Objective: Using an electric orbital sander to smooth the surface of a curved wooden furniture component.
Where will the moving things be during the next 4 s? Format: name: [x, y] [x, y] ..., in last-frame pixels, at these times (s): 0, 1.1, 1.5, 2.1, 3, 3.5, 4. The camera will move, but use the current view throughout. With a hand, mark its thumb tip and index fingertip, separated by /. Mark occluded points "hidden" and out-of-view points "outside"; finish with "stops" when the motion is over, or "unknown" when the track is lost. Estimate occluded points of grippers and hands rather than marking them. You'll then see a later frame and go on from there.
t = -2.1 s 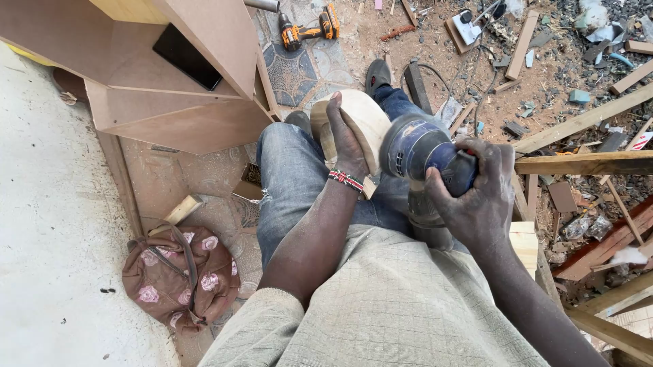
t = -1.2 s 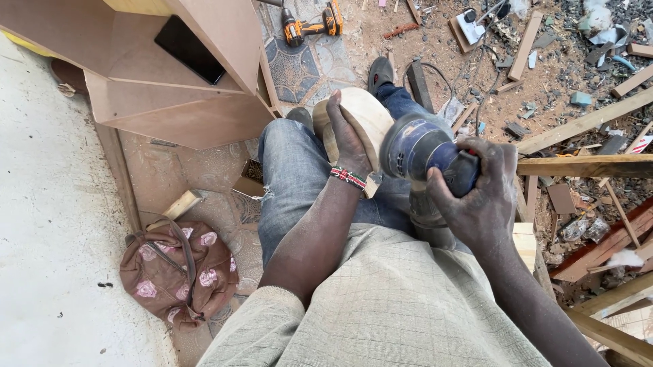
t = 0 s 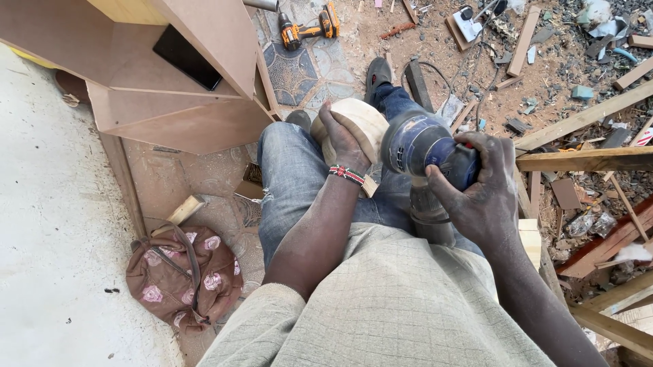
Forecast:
blue electric orbital sander: [428, 152] [437, 146] [430, 147] [432, 149] [421, 153] [410, 162] [417, 161]
left hand: [326, 95]/[342, 104] [332, 89]/[347, 103] [331, 90]/[346, 102] [333, 88]/[347, 100] [345, 102]/[373, 105] [344, 104]/[360, 107] [352, 107]/[369, 110]
right hand: [432, 170]/[460, 140] [441, 163]/[472, 133] [434, 168]/[464, 137] [438, 167]/[463, 138] [425, 175]/[452, 144] [417, 182]/[439, 152] [426, 174]/[445, 154]

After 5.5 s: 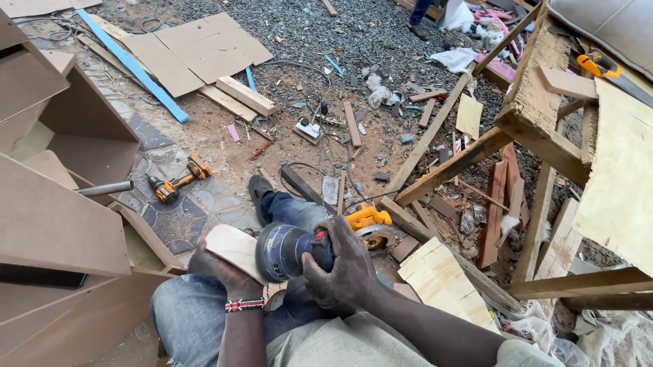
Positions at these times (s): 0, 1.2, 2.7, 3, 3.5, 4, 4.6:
blue electric orbital sander: [293, 252] [291, 255] [310, 238] [319, 235] [316, 238] [312, 236] [303, 239]
left hand: [199, 243]/[226, 225] [203, 241]/[226, 224] [191, 237]/[224, 233] [199, 232]/[224, 229] [204, 227]/[219, 233] [194, 229]/[222, 220] [199, 227]/[227, 220]
right hand: [306, 259]/[317, 229] [305, 264]/[316, 232] [319, 241]/[332, 215] [327, 243]/[342, 220] [323, 246]/[335, 216] [316, 255]/[330, 218] [313, 257]/[322, 220]

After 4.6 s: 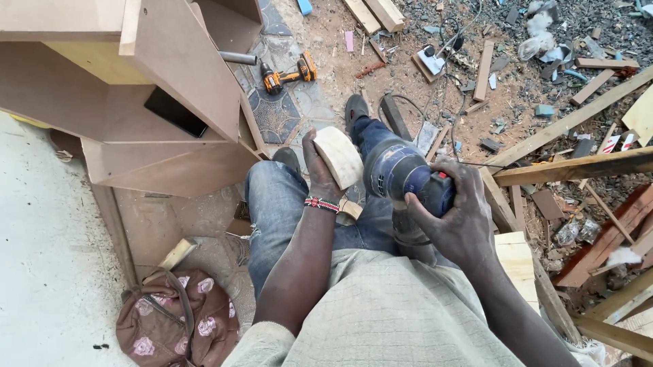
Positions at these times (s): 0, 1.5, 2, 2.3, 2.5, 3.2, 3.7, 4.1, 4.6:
blue electric orbital sander: [406, 177] [403, 179] [396, 184] [405, 182] [398, 185] [459, 190] [434, 197] [431, 197] [417, 187]
curved C-shaped wooden piece: [339, 158] [345, 161] [343, 163] [347, 166] [344, 165] [335, 137] [322, 149] [329, 156] [336, 161]
left hand: [309, 126]/[333, 130] [328, 126]/[336, 135] [328, 133]/[335, 139] [335, 134]/[343, 136] [337, 136]/[346, 138] [342, 150]/[356, 125] [287, 125]/[334, 116] [297, 133]/[319, 113] [320, 128]/[322, 129]
right hand: [409, 199]/[435, 167] [403, 199]/[428, 168] [400, 201]/[421, 173] [408, 199]/[431, 171] [402, 204]/[425, 175] [456, 212]/[493, 189] [434, 233]/[466, 192] [431, 234]/[460, 194] [422, 220]/[448, 181]

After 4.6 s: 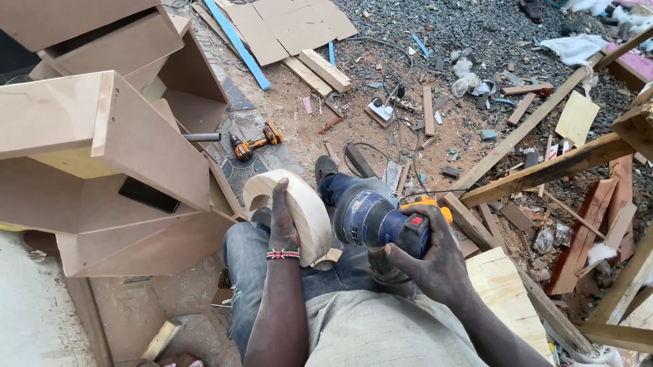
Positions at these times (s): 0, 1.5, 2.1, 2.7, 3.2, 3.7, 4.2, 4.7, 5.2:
blue electric orbital sander: [379, 221] [353, 223] [352, 222] [363, 216] [372, 205] [387, 199] [370, 213] [361, 228] [361, 235]
curved C-shaped wooden piece: [305, 210] [301, 205] [311, 194] [315, 184] [327, 186] [342, 198] [334, 188] [325, 191] [303, 199]
left hand: [283, 183]/[287, 182] [256, 182]/[277, 183] [280, 179]/[300, 178] [292, 182]/[297, 176] [311, 183]/[328, 182] [330, 191]/[355, 216] [331, 191]/[358, 217] [304, 185]/[335, 197] [271, 182]/[308, 180]
right hand: [389, 252]/[405, 210] [361, 241]/[366, 207] [357, 236]/[367, 201] [371, 225]/[380, 196] [381, 212]/[394, 185] [394, 197]/[406, 174] [380, 218]/[389, 192] [372, 240]/[381, 212] [367, 249]/[377, 218]

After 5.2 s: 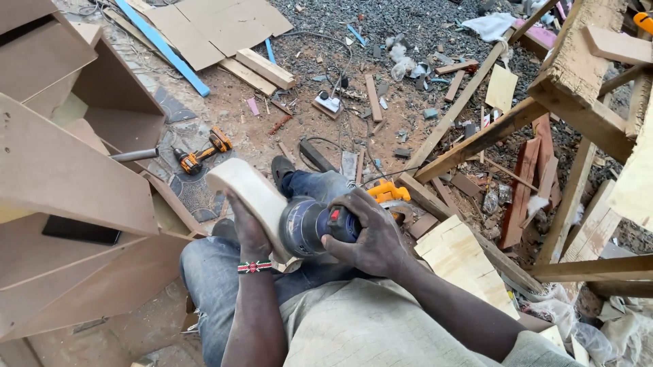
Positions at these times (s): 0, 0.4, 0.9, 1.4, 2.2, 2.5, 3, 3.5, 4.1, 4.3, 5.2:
blue electric orbital sander: [318, 226] [333, 190] [331, 195] [349, 194] [366, 185] [367, 194] [371, 200] [377, 188] [393, 128] [359, 139] [287, 169]
curved C-shaped wooden piece: [255, 202] [248, 211] [259, 212] [254, 207] [250, 224] [248, 201] [244, 209] [239, 241] [288, 232] [293, 233] [285, 241]
left hand: [216, 189]/[257, 181] [197, 198]/[243, 176] [211, 195]/[248, 179] [214, 193]/[248, 174] [204, 201]/[234, 183] [233, 210]/[243, 196] [215, 199]/[229, 188] [210, 192]/[241, 193] [278, 194]/[300, 203] [275, 201]/[298, 209] [251, 237]/[272, 237]
right hand: [326, 239]/[331, 207] [340, 201]/[356, 163] [338, 211]/[350, 178] [365, 208]/[377, 175] [372, 214]/[392, 172] [379, 230]/[393, 183] [378, 224]/[410, 190] [387, 206]/[418, 177] [407, 119]/[412, 90] [363, 130]/[364, 95] [285, 154]/[285, 141]

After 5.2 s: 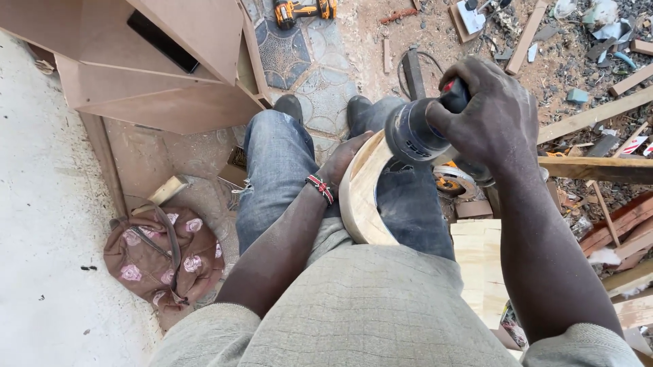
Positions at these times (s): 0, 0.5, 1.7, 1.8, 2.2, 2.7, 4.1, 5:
blue electric orbital sander: [423, 126] [400, 131] [405, 133] [398, 134] [400, 133] [419, 130] [370, 140] [363, 125]
curved C-shaped wooden piece: [360, 186] [359, 196] [359, 211] [359, 211] [359, 211] [359, 211] [358, 195] [350, 189]
left hand: [332, 159]/[349, 171] [354, 137]/[373, 149] [195, 42]/[137, 45] [190, 39]/[143, 44] [184, 36]/[135, 41] [335, 168]/[331, 151] [351, 144]/[367, 150] [342, 142]/[358, 148]
right hand: [435, 107]/[446, 92] [404, 101]/[424, 92] [405, 111]/[426, 96] [399, 113]/[424, 107] [401, 115]/[422, 102] [424, 101]/[443, 88] [375, 116]/[399, 102] [373, 99]/[398, 88]

